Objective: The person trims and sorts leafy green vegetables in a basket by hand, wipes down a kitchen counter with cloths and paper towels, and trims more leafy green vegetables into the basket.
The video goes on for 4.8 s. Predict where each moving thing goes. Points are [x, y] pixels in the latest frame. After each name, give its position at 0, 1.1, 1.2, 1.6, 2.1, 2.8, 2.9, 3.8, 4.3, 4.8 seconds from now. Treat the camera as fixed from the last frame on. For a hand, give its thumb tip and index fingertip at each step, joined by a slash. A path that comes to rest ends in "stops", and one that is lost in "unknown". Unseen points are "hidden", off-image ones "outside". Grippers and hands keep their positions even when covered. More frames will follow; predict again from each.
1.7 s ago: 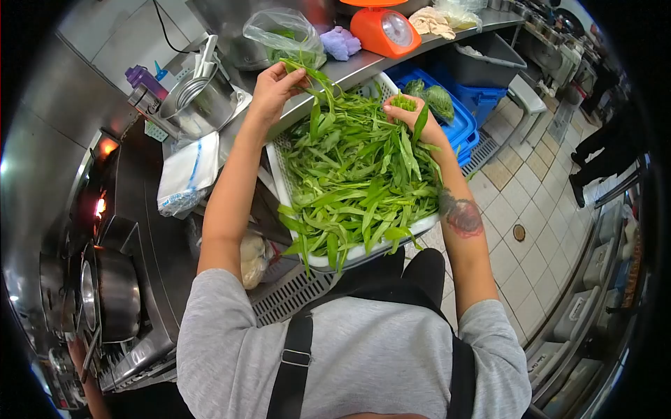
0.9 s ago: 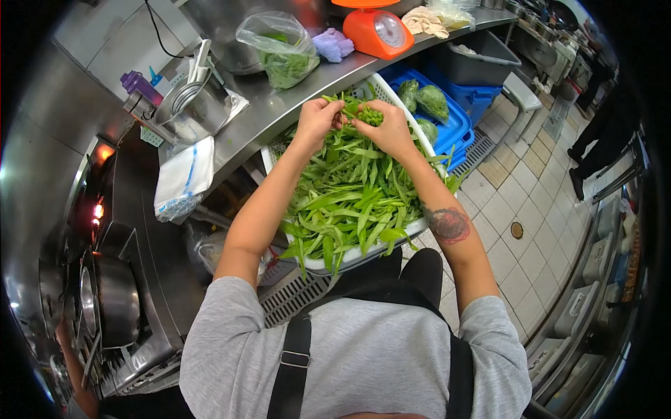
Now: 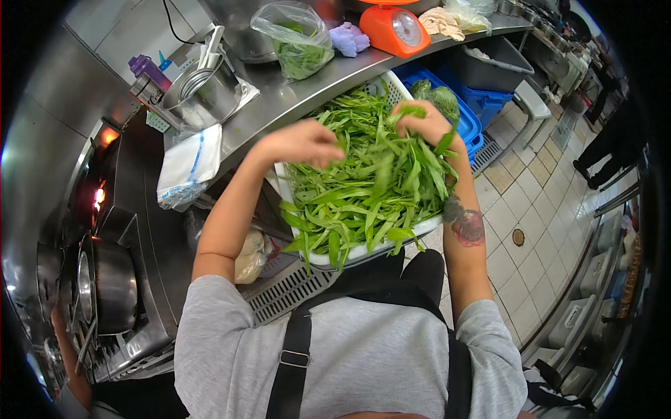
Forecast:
bunch of leafy green stalks: [415, 141] [401, 130] [404, 125] [403, 125] [407, 134] [403, 131] [402, 131] [401, 129] [391, 131] [386, 138]
left hand: [342, 157]/[335, 157] [326, 77]/[328, 81] [339, 91]/[339, 96] [371, 115]/[370, 120] [325, 191]/[324, 180] [345, 112]/[346, 111] [341, 105]/[342, 103] [336, 78]/[335, 84] [364, 110]/[359, 112] [267, 78]/[275, 84]
right hand: [401, 125]/[393, 123] [380, 118]/[384, 116] [382, 110]/[384, 107] [382, 108]/[385, 104] [388, 121]/[394, 117] [385, 123]/[391, 121] [384, 123]/[389, 120] [381, 114]/[379, 112] [373, 117]/[379, 109] [375, 142]/[367, 107]

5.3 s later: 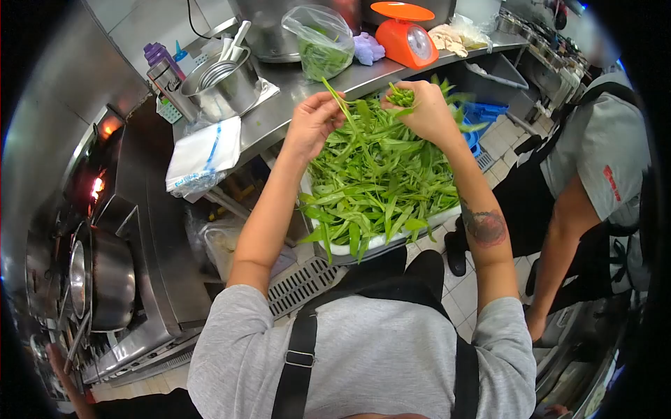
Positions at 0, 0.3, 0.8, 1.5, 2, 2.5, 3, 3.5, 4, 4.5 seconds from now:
bunch of leafy green stalks: [403, 115] [368, 114] [364, 112] [380, 101] [412, 108] [376, 93] [380, 88] [410, 51] [341, 72] [343, 71]
clear plastic bag of greens: [320, 44] [320, 44] [320, 44] [320, 44] [320, 44] [320, 44] [320, 44] [323, 45] [334, 50] [340, 71]
single leafy green stalk: [342, 107] [339, 103] [328, 101] [316, 98] hidden hidden hidden hidden hidden hidden
left hand: [337, 102]/[341, 96] [342, 109]/[342, 98] [315, 97]/[323, 94] [309, 76]/[318, 75] [380, 190]/[377, 174] [394, 117]/[380, 80] [392, 109]/[390, 88] [302, 9]/[267, 21] [318, 28]/[313, 31] [362, 93]/[363, 84]
right hand: [389, 102]/[395, 94] [352, 103]/[355, 95] [354, 91]/[359, 83] [360, 74]/[362, 78] [392, 88]/[395, 76] [347, 75]/[352, 61] [359, 80]/[360, 62] [395, 21]/[389, 18] [337, 63]/[345, 57] [334, 56]/[342, 57]

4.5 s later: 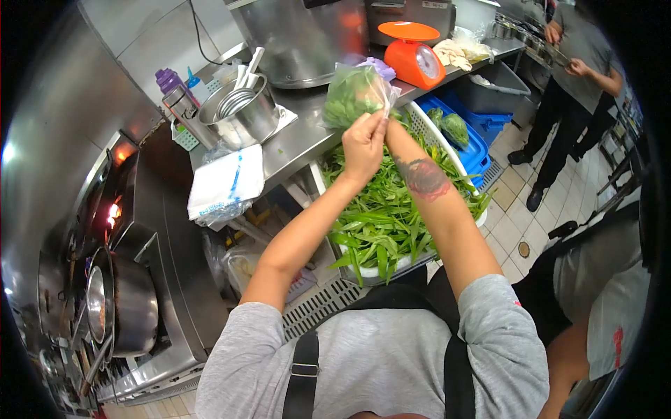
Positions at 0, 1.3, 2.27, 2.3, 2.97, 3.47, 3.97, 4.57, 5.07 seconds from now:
clear plastic bag of greens: [356, 96] [356, 109] [332, 91] [332, 89] [300, 83] [307, 73] [312, 81] stops
left hand: [384, 121]/[384, 111] [346, 115]/[355, 113] [297, 48]/[305, 51] [297, 44]/[302, 48] [293, 51]/[271, 51] [319, 67]/[310, 45] [304, 152]/[302, 137] [351, 265]/[349, 268] [334, 298]/[332, 299]
right hand: [350, 81]/[356, 82] [335, 104]/[342, 99] [337, 78]/[335, 75] [346, 74]/[338, 72] [434, 176]/[429, 178] [473, 203]/[467, 193] [485, 287]/[493, 277] [486, 243]/[492, 238] [493, 275]/[494, 271]

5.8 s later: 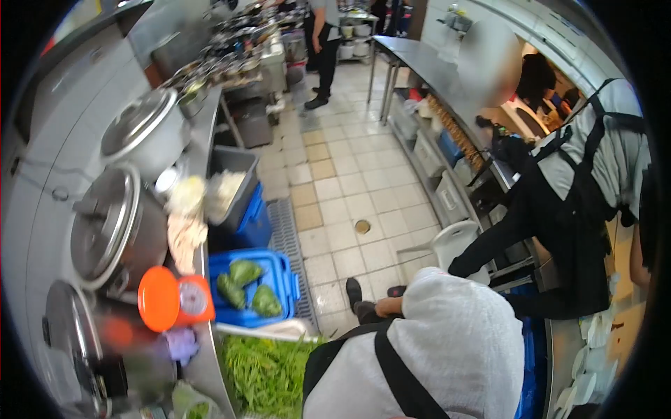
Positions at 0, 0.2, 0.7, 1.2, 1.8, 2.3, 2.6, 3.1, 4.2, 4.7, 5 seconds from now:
small lavender cloth: hidden hidden hidden [525, 146] [525, 146] [525, 146] [525, 159] [524, 113] [471, 100] stops
left hand: [276, 366]/[272, 364] [276, 322]/[270, 320] [287, 206]/[280, 204] [313, 108]/[309, 105] [385, 82]/[384, 79] [431, 59]/[434, 55] [463, 50]/[469, 45] [479, 83]/[477, 88] [473, 102]/[474, 98] unknown
right hand: [384, 323]/[378, 317] [373, 283]/[369, 281] [380, 194]/[380, 194] [411, 160]/[412, 160] [459, 119]/[462, 120] [524, 120]/[527, 123] [535, 158]/[537, 162] [523, 102]/[523, 106] [541, 152]/[542, 150] [558, 152]/[558, 156] [562, 155]/[560, 155]

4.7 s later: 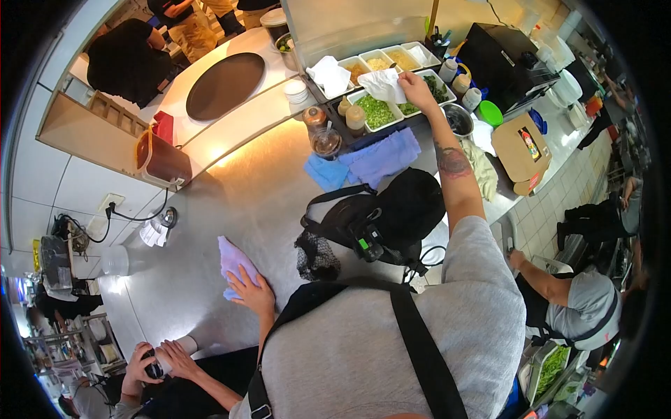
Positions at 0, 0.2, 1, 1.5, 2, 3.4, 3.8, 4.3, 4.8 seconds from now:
white paper towel: [383, 86] [393, 89] [320, 74] [321, 68] [328, 61] [361, 235] [369, 262] [334, 248] [365, 191]
white paper towel: [329, 75] [329, 75] [329, 75] [326, 77] [332, 65] [429, 247] [375, 260] [335, 248] [368, 192]
flat white paper towel: [452, 193] [452, 193] [452, 193] [452, 193] [452, 193] [452, 193] [452, 193] [452, 193] [466, 171]
right hand: [400, 79]/[399, 80] [410, 74]/[403, 75] [330, 66]/[333, 62] [319, 81]/[324, 77] [337, 56]/[341, 53] [451, 274]/[452, 260] [349, 305]/[368, 273] [445, 216]/[445, 209] [472, 175]/[476, 171]

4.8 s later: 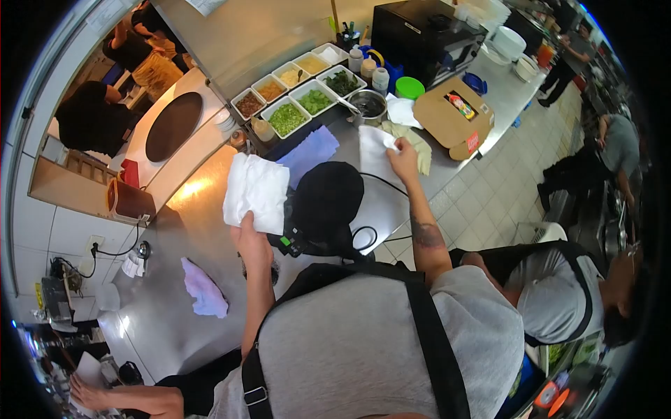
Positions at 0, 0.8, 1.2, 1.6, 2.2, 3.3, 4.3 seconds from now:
white paper towel: [256, 192] [317, 160] outside [408, 8] hidden hidden hidden
white paper towel: [256, 192] [318, 158] outside [407, 6] hidden hidden hidden
flat white paper towel: [376, 150] [317, 157] outside [407, 6] hidden hidden hidden
black hairnet: [258, 264] [258, 264] [258, 264] [258, 264] [258, 264] [268, 293] [435, 53]
left hand: [250, 211]/[244, 197] [306, 167]/[296, 154] [238, 233]/[236, 229] [232, 243]/[231, 240] [199, 296]/[184, 290] [219, 316]/[216, 307] [220, 313]/[216, 305]
right hand: [385, 152]/[390, 148] [329, 138]/[324, 137] [407, 1]/[409, 4] [401, 10]/[405, 16] [326, 139]/[333, 121] [263, 297]/[256, 293] [428, 68]/[426, 67]

